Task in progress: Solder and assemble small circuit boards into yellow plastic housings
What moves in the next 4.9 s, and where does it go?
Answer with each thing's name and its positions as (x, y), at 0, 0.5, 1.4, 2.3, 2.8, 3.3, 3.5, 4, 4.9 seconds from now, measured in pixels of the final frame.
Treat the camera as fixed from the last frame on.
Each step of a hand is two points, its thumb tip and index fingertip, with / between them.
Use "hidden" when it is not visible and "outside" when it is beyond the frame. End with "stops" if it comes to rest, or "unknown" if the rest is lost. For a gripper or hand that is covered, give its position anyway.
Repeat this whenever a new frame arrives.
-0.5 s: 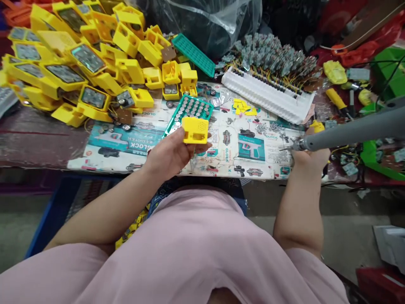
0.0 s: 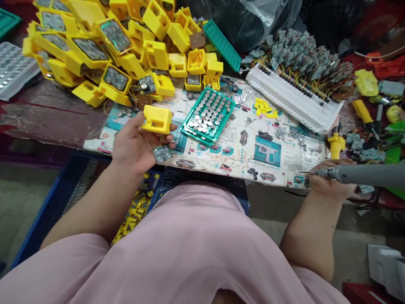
yellow soldering iron: (336, 149) (313, 152) stops
yellow plastic housing with wired circuit board: (157, 120) (137, 123) (164, 139) (166, 139) (168, 140) (169, 139) (173, 140) (180, 145) (173, 143)
silver button cell battery: hidden hidden (198, 125) (173, 140) hidden hidden hidden hidden hidden
silver button cell battery: hidden hidden hidden hidden hidden (208, 132) (200, 135) hidden hidden
left hand: (142, 111)/(169, 115) (120, 114)/(144, 117) (158, 143)/(168, 120) (159, 138)/(165, 124) (161, 139)/(167, 126) (172, 141)/(169, 126) (178, 143)/(171, 130) (186, 149)/(178, 136) (179, 142)/(173, 133)
right hand: (358, 151)/(338, 163) (262, 159)/(261, 149) (199, 125)/(200, 123) (177, 142)/(175, 142) (210, 128)/(207, 129) (209, 132)/(209, 131) (201, 134)/(200, 136) (192, 152)/(185, 149) (199, 133)/(195, 132)

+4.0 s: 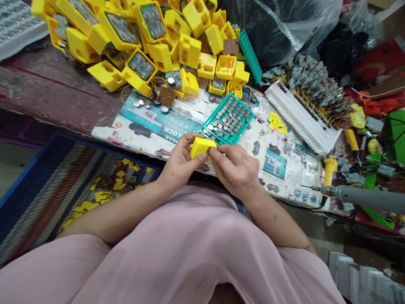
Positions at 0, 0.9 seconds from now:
left hand: (213, 154)/(201, 138) (207, 146)/(195, 135)
right hand: (213, 157)/(206, 153) (224, 140)/(218, 137)

